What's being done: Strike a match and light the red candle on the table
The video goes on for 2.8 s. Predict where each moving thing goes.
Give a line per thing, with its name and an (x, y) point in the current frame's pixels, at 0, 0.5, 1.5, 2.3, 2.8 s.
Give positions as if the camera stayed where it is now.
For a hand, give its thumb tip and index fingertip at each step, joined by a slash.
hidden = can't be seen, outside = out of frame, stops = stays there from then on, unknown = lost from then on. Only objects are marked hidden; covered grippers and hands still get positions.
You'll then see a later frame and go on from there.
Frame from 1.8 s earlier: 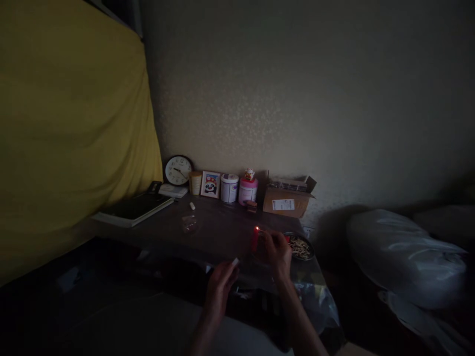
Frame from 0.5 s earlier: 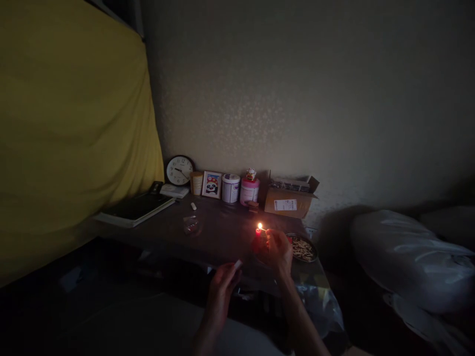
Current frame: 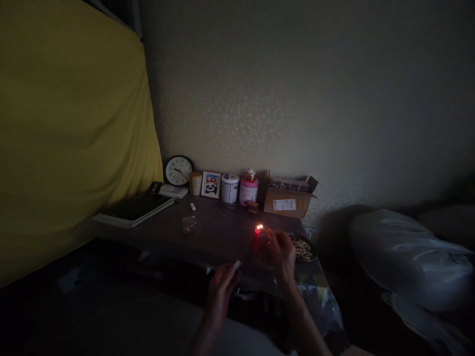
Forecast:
small matchbox: (235, 267) (235, 266) (238, 267) (259, 288) (257, 288)
wooden match: (264, 229) (311, 263) hidden hidden hidden
left hand: (233, 267)/(236, 263) (233, 268)/(236, 264) (236, 268)/(238, 265) (260, 291)/(258, 284) (259, 291)/(257, 284)
right hand: (271, 232)/(269, 235) (317, 266)/(317, 268) unknown

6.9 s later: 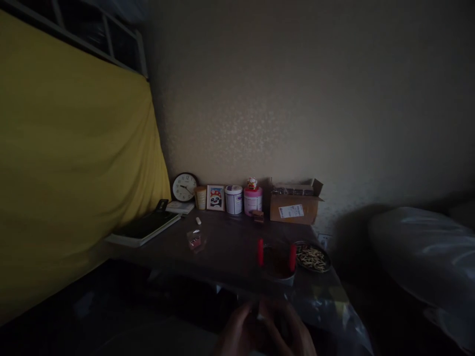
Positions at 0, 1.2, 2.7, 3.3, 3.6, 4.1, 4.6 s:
small matchbox: (256, 312) (261, 319) (264, 325) (261, 343) (261, 346) (262, 346) (261, 340)
left hand: (259, 298)/(272, 305) (257, 303)/(272, 304) (257, 307)/(268, 310) (264, 320)/(269, 325) (265, 323)/(273, 328) (268, 325)/(277, 336) (264, 324)/(273, 322)
right hand: (269, 318)/(265, 309) (271, 331)/(263, 310) (281, 317)/(274, 310) (276, 330)/(263, 321) (276, 333)/(266, 334) (277, 337)/(267, 338) (278, 333)/(273, 339)

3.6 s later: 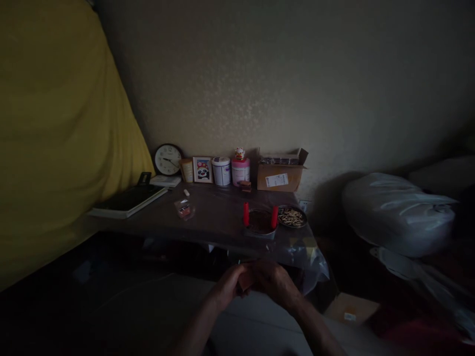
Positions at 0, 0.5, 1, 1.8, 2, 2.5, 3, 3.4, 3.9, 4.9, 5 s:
small matchbox: (246, 281) (246, 281) (246, 278) (243, 269) (242, 269) (242, 266) (241, 268) (239, 269) (240, 269) (243, 264) (244, 263)
wooden match: hidden hidden hidden (258, 260) (254, 260) (255, 259) (249, 261) (247, 263) (247, 266) hidden hidden
left hand: (250, 266)/(256, 269) (252, 267)/(259, 273) (249, 267)/(257, 265) (240, 257)/(249, 252) (241, 257)/(249, 250) (240, 256)/(247, 249) (240, 257)/(247, 252) (239, 258)/(242, 259) (240, 259)/(242, 259) (243, 256)/(247, 259) (245, 256)/(249, 259)
right hand: (258, 271)/(250, 273) (259, 274)/(251, 275) (260, 271)/(255, 275) (264, 260)/(260, 262) (262, 262)/(258, 263) (261, 263)/(259, 262) (253, 263)/(252, 265) (248, 266)/(249, 267) (250, 270)/(248, 269) (251, 265)/(252, 268) (253, 264)/(254, 267)

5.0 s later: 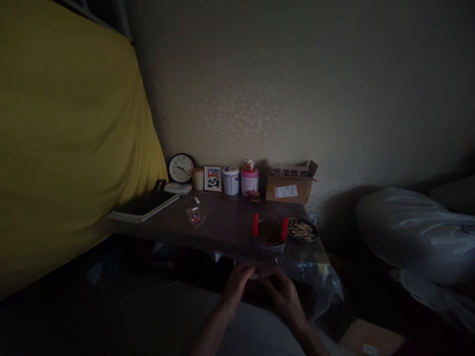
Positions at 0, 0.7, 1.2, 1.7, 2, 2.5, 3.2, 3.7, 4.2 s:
small matchbox: (253, 276) (257, 274) (258, 274) (259, 271) (261, 271) (260, 270) (252, 261) (245, 257) (247, 259)
wooden match: hidden (264, 273) (266, 273) (276, 263) (275, 263) (275, 264) (261, 259) hidden hidden
left hand: (254, 268)/(257, 271) (259, 272)/(261, 269) (260, 273)/(262, 267) (258, 271)/(262, 263) (259, 271)/(263, 264) (259, 270)/(263, 263) (249, 261)/(253, 255) (242, 256)/(245, 254) (243, 256)/(246, 254)
right hand: (262, 277)/(263, 280) (266, 274)/(267, 278) (267, 273)/(269, 278) (282, 263)/(279, 262) (277, 266)/(273, 268) (276, 266)/(274, 268) (264, 262)/(261, 258) (263, 261)/(256, 253) (273, 259)/(266, 255)

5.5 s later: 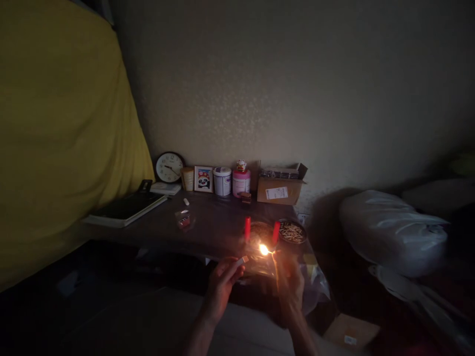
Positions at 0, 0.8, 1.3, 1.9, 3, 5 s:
wooden match: (269, 252) (274, 249) (269, 242) (262, 230) (252, 217) (304, 238)
right hand: (278, 257)/(274, 256) (282, 254)/(279, 256) (275, 246)/(273, 247) (267, 234)/(266, 233) (258, 219)/(258, 221) (320, 241)/(320, 246)

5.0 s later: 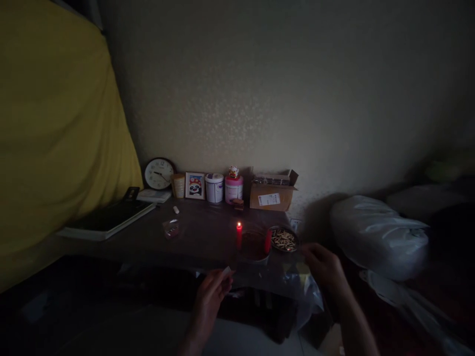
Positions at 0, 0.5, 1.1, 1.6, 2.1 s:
wooden match: (296, 248) (295, 251) (280, 273) (292, 243) hidden
right hand: (311, 250)/(312, 256) (304, 253)/(304, 255) (287, 278)/(288, 283) (294, 243)/(293, 244) unknown

